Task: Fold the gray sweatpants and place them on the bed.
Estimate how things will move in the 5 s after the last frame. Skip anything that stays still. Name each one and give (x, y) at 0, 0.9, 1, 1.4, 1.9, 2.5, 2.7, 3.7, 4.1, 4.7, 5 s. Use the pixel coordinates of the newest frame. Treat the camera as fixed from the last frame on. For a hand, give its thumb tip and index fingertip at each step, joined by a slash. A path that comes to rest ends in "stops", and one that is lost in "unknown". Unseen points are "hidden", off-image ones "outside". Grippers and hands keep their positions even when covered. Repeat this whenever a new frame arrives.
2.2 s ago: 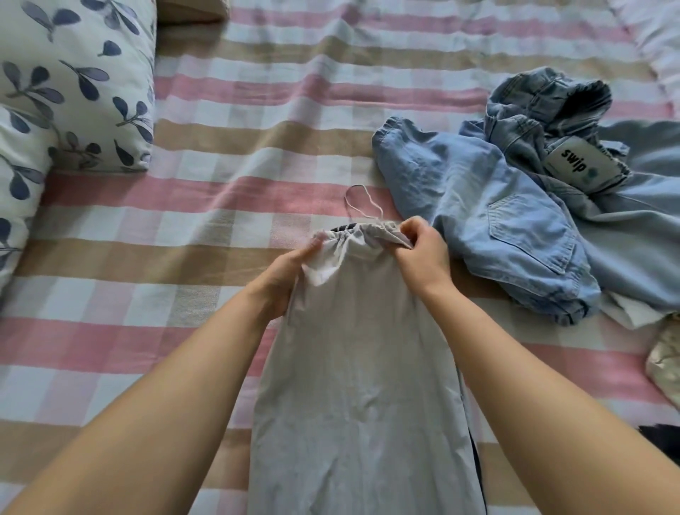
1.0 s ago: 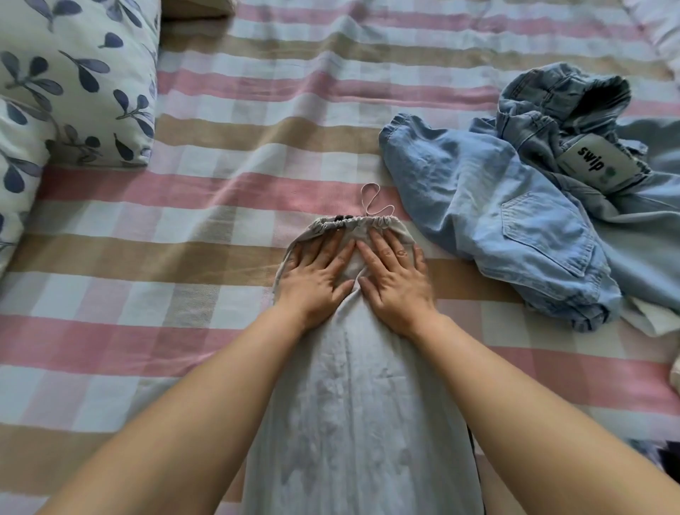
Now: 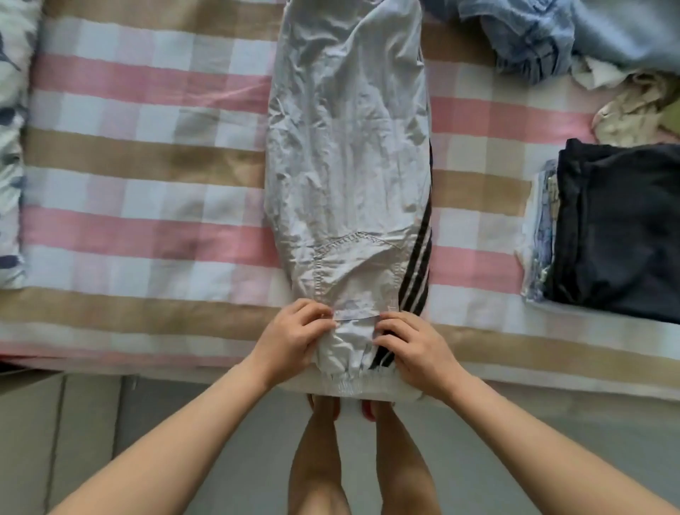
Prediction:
gray sweatpants with black stripes: (351, 181) (350, 177) (350, 168) (347, 181) (347, 161) (354, 176) (358, 213) (360, 219) (360, 208) (355, 270) (355, 262)
left hand: (321, 326)/(331, 324) (344, 349)/(344, 318) (342, 334)/(339, 307) (319, 285)/(314, 277) (312, 186)/(305, 199) (299, 273)/(285, 270) (292, 306)/(273, 288) (339, 100)/(327, 56) (343, 72)/(335, 58) (287, 311)/(299, 310) (357, 287)/(355, 241)
right hand: (396, 340)/(380, 339) (405, 316)/(394, 317) (403, 333)/(389, 303) (397, 286)/(405, 301) (394, 190)/(398, 214) (414, 268)/(415, 281) (410, 315)/(416, 317) (411, 102)/(438, 72) (418, 93)/(421, 83) (414, 330)/(391, 318) (357, 284)/(362, 244)

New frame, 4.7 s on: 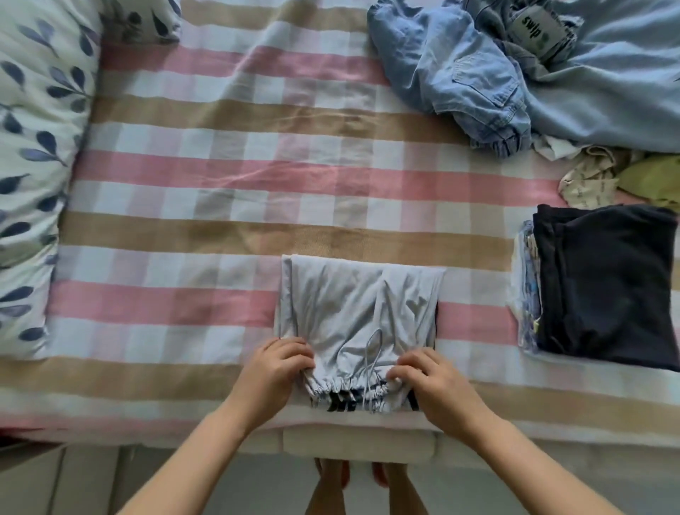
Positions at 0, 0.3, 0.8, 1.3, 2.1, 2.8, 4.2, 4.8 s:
left hand: (297, 373)/(308, 371) (362, 347)/(358, 303) (309, 294)/(296, 281) (281, 271)/(288, 279) (295, 294)/(286, 302) (300, 269)/(304, 277) (359, 328)/(346, 291) (304, 318)/(283, 321)
right hand: (419, 387)/(396, 375) (362, 344)/(365, 305) (424, 295)/(440, 294) (447, 274)/(440, 292) (435, 302)/(439, 316) (432, 282)/(430, 289) (376, 327)/(403, 299) (416, 331)/(433, 334)

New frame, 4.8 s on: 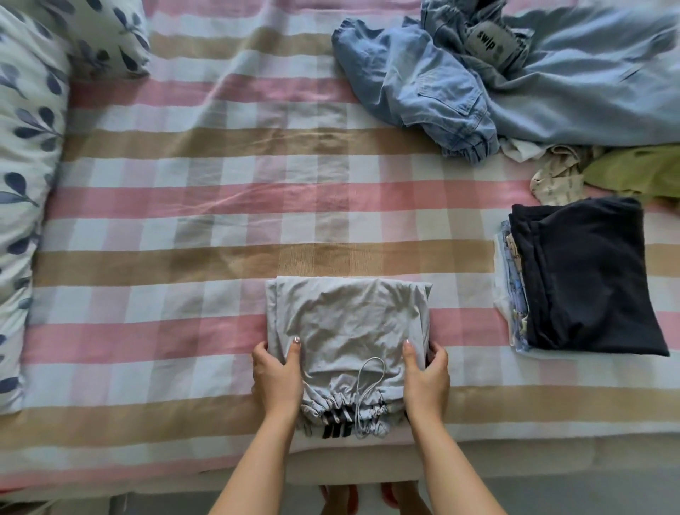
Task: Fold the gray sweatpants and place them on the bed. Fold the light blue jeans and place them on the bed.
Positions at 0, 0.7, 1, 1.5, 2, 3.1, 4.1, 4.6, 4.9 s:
gray sweatpants with black stripes: (351, 350) (528, 294) (540, 289) (544, 293) (558, 277) stops
light blue jeans with swip label: (552, 87) (552, 87) (552, 87) (552, 87) (552, 87) (587, 175) (511, 204) (531, 200) (586, 191)
left hand: (294, 338)/(273, 344) (515, 267)/(512, 273) (538, 257)/(530, 258) (610, 259)/(584, 224) (604, 246)/(577, 240) (645, 264)/(637, 249) (586, 96)/(574, 84) (637, 63)/(578, 60) outside
right hand: (408, 340)/(425, 341) (668, 274)/(656, 291) (664, 262)/(657, 282) (625, 253)/(631, 222) (662, 188)/(645, 185) outside (583, 91)/(609, 64) (618, 71)/(620, 54) outside

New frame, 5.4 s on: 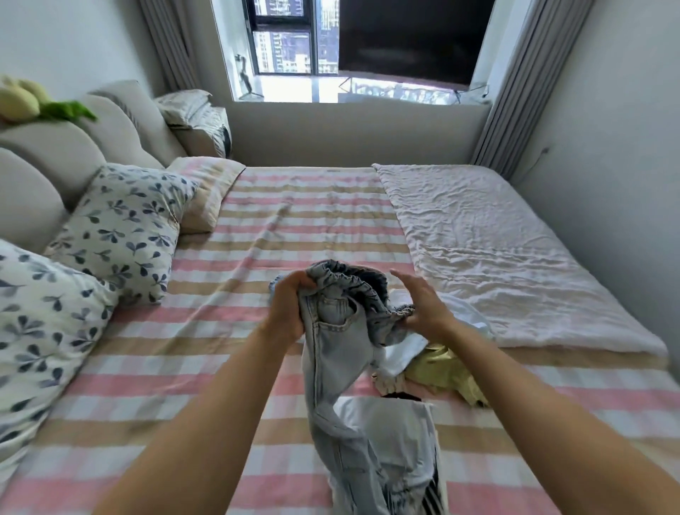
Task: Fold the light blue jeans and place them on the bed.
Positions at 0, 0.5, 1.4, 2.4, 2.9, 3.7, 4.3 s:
light blue jeans with swip label: (340, 366) (316, 358) (171, 352) (170, 386) (163, 397) (200, 299) (187, 290)
left hand: (312, 286)/(326, 279) (267, 254)/(258, 240) (2, 256)/(25, 252) (76, 297)/(58, 292) (24, 286)/(56, 274) (106, 166)/(98, 156) (136, 255)/(132, 253)
right hand: (406, 321)/(391, 274) (389, 286)/(363, 269) (222, 290)/(228, 282) (86, 272)/(111, 276) (66, 299)/(86, 261) (164, 177)/(169, 161) (181, 259)/(182, 255)

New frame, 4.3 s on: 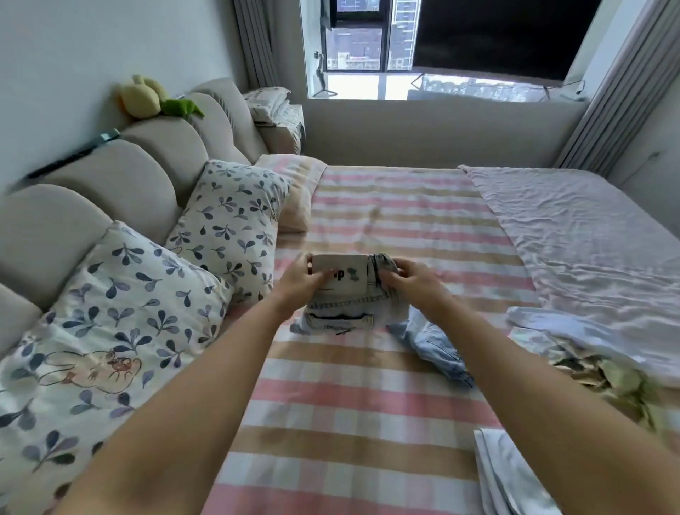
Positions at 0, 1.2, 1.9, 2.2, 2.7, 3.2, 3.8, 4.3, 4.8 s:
light blue jeans with swip label: (351, 303) (351, 421) (359, 452) (359, 453) (357, 448) (359, 427) (358, 412) (358, 419) (360, 436)
left hand: (335, 267)/(326, 263) outside outside (365, 514)/(362, 478) (359, 473)/(363, 453) (349, 399)/(348, 382) (325, 338)/(324, 344) (322, 383)/(318, 401) (310, 426)/(309, 421)
right hand: (381, 274)/(376, 269) outside outside (365, 514)/(365, 481) (365, 480)/(362, 453) (371, 398)/(374, 385) (387, 342)/(388, 346) (393, 382)/(399, 395) (406, 429)/(409, 426)

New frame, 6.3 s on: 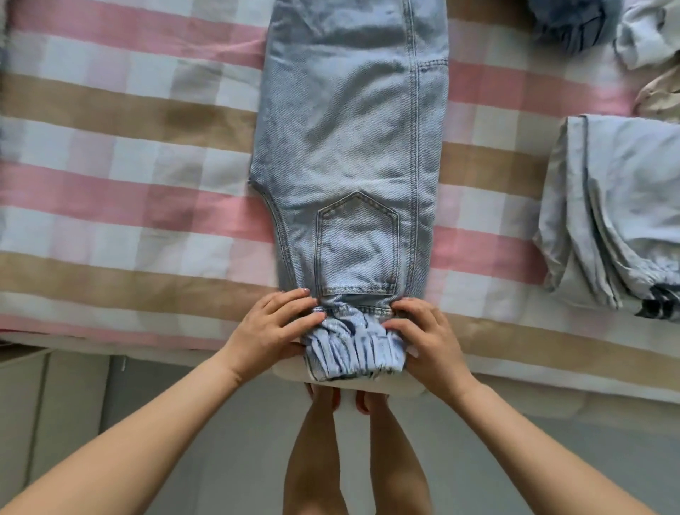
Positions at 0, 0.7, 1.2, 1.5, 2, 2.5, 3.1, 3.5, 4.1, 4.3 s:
light blue jeans with swip label: (351, 154) (352, 132) (352, 63) (354, 79) (353, 74) (370, 192) (376, 199) (372, 196) (384, 255) (373, 265)
left hand: (318, 337)/(324, 308) (307, 307)/(317, 287) (314, 45)/(309, 76) (307, 118)/(299, 119) (293, 177)/(252, 175) (300, 301)/(266, 286) (316, 103)/(319, 90) (344, 47)/(344, 50) (283, 292)/(302, 291) (304, 307)/(300, 317)
right hand: (387, 337)/(388, 319) (388, 317)/(390, 292) (391, 113)/(408, 110) (394, 103)/(404, 113) (416, 173)/(420, 188) (429, 308)/(426, 320) (456, 113)/(462, 98) (435, 60)/(440, 64) (464, 315)/(456, 304) (442, 320)/(436, 327)

